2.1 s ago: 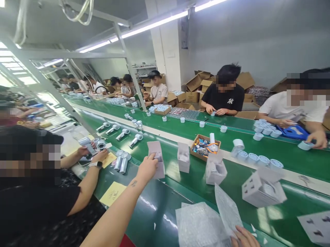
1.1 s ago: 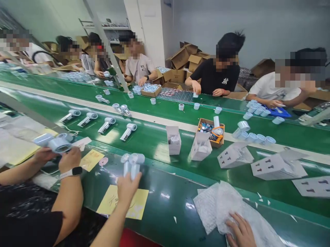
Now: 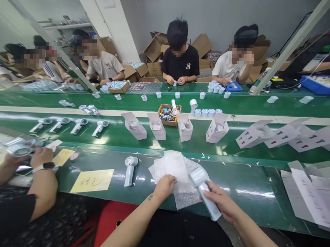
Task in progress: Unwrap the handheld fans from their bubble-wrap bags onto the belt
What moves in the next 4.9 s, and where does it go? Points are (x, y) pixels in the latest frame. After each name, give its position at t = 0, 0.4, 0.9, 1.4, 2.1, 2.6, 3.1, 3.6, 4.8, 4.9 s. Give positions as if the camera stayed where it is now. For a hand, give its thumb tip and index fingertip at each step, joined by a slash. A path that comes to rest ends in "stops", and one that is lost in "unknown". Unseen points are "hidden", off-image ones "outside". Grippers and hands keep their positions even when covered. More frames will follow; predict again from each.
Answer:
white product box: hidden hidden hidden (315, 189) (298, 173) (224, 177) (227, 169) (164, 157) (139, 129) (139, 129)
light blue handheld fan: (205, 191) (200, 200) (203, 202) (211, 197) (209, 178) (221, 159) (225, 171) hidden hidden hidden
light blue handheld fan: (129, 170) (129, 170) (129, 170) (129, 170) (129, 170) (129, 170) (129, 170) hidden (167, 178) (177, 175)
bubble-wrap bag: (176, 167) (179, 172) (192, 177) (218, 192) (219, 175) (230, 157) (231, 172) hidden hidden hidden
left hand: (176, 181)/(179, 185) (183, 178)/(183, 184) (188, 196)/(197, 198) (209, 185)/(206, 188) (218, 163)/(211, 170) (224, 148)/(219, 149) (235, 195)/(237, 182) (153, 161)/(154, 160) (152, 175)/(154, 180) (152, 176)/(157, 172)
right hand: (203, 190)/(199, 182) (200, 202)/(191, 185) (201, 193)/(201, 186) (234, 200)/(239, 213) (283, 169)/(284, 165) (234, 179)/(238, 169) (232, 185)/(238, 176) (200, 192)/(199, 173) (167, 169)/(165, 168) (176, 168)/(173, 169)

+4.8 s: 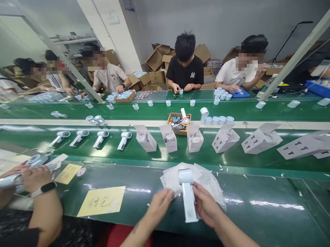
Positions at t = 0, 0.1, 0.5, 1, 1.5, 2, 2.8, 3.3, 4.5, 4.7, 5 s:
white product box: hidden hidden hidden hidden hidden hidden hidden outside outside (286, 194) (264, 181)
light blue handheld fan: (188, 194) (198, 190) (203, 182) (231, 213) (229, 199) (241, 219) (258, 232) outside (250, 179) (261, 169) (256, 183)
bubble-wrap bag: hidden hidden hidden hidden (205, 183) (211, 179) (238, 180) (269, 223) (275, 181) (285, 171) (270, 184)
left hand: (173, 193)/(174, 198) (170, 193)/(174, 187) (169, 196)/(179, 188) (191, 185)/(190, 191) (209, 195)/(206, 189) (217, 198)/(222, 199) (245, 218)/(254, 221) (267, 218)/(270, 208) (274, 175)/(253, 171) (273, 164)/(255, 163) (262, 186)/(260, 183)
right hand: (192, 187)/(187, 184) (200, 184)/(195, 185) (203, 181)/(202, 179) (232, 203)/(226, 202) (228, 192)/(227, 194) (251, 214)/(233, 202) (255, 212)/(243, 202) (276, 224)/(289, 243) outside (282, 192)/(287, 175) (257, 195)/(269, 185)

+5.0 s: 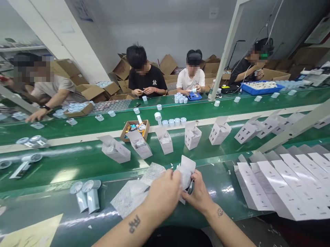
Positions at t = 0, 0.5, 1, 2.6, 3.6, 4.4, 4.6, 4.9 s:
white product box: (187, 175) (189, 183) (145, 185) (114, 150) stops
light blue handheld fan: (183, 178) (189, 184) hidden hidden hidden hidden hidden hidden
light blue handheld fan: (92, 195) (92, 195) (92, 195) (177, 206) (177, 224) (178, 221) (190, 233) (182, 208)
bubble-wrap bag: (183, 177) (189, 184) hidden hidden hidden hidden hidden hidden
bubble-wrap bag: hidden (155, 178) hidden hidden (147, 194) (166, 223) (176, 231) (179, 207)
left hand: (175, 181)/(175, 179) (189, 206)/(189, 194) (130, 203)/(135, 204) unknown
right hand: (184, 189)/(191, 178) (185, 199)/(191, 183) (180, 198)/(180, 181) (165, 194)/(168, 195) (164, 209)/(168, 202) (181, 222)/(188, 237) (180, 205)/(177, 216) (188, 186)/(184, 186)

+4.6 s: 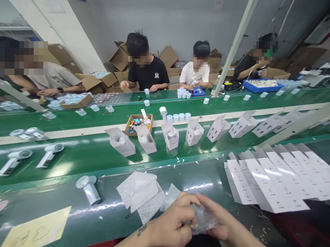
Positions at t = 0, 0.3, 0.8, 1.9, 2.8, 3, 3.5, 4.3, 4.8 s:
white product box: (231, 181) (231, 181) (233, 190) (182, 178) (118, 145) stops
light blue handheld fan: (202, 218) (200, 193) (186, 191) (180, 186) hidden hidden hidden hidden hidden
light blue handheld fan: (89, 189) (89, 189) (89, 189) (89, 189) (89, 189) (83, 190) (153, 179) (165, 201) (180, 213)
bubble-wrap bag: (199, 216) (194, 196) (181, 191) (181, 183) hidden hidden hidden hidden hidden
bubble-wrap bag: hidden hidden hidden hidden (132, 181) (132, 181) (132, 180) (156, 177) (167, 176)
left hand: (187, 232)/(193, 228) (193, 201)/(203, 187) (173, 171)/(170, 169) (180, 195)/(182, 193) (89, 167)/(85, 167) (93, 193)/(86, 193) (138, 181)/(140, 179) (152, 179)/(150, 186) (166, 201)/(172, 205)
right hand: (197, 194)/(193, 204) (201, 177)/(196, 177) (222, 174)/(222, 162) (185, 196)/(186, 179) (137, 214)/(132, 200) (131, 205)/(131, 204) (151, 173)/(155, 174) (165, 193)/(163, 188) (176, 193)/(178, 184)

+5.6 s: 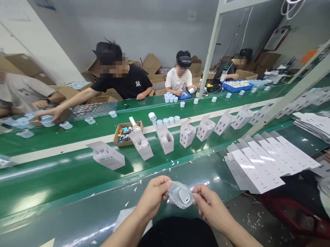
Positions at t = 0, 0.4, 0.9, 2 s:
white product box: (236, 172) (236, 172) (235, 169) (166, 184)
light blue handheld fan: (183, 196) (186, 188) (165, 174) (165, 186)
bubble-wrap bag: (180, 195) (184, 188) (163, 176) (166, 186)
left hand: (175, 184)/(172, 190) (187, 191)/(191, 184) (150, 168)/(147, 173) (165, 199)/(167, 199)
right hand: (188, 195)/(191, 197) (192, 179)/(189, 181) (237, 162)/(232, 154) (176, 198)/(173, 182)

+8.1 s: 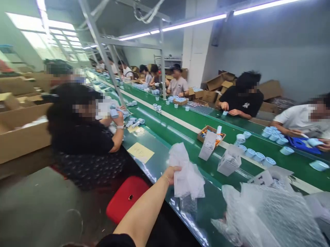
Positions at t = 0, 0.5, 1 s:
left hand: (186, 171)/(188, 167) (177, 162)/(174, 156) (179, 188)/(188, 180)

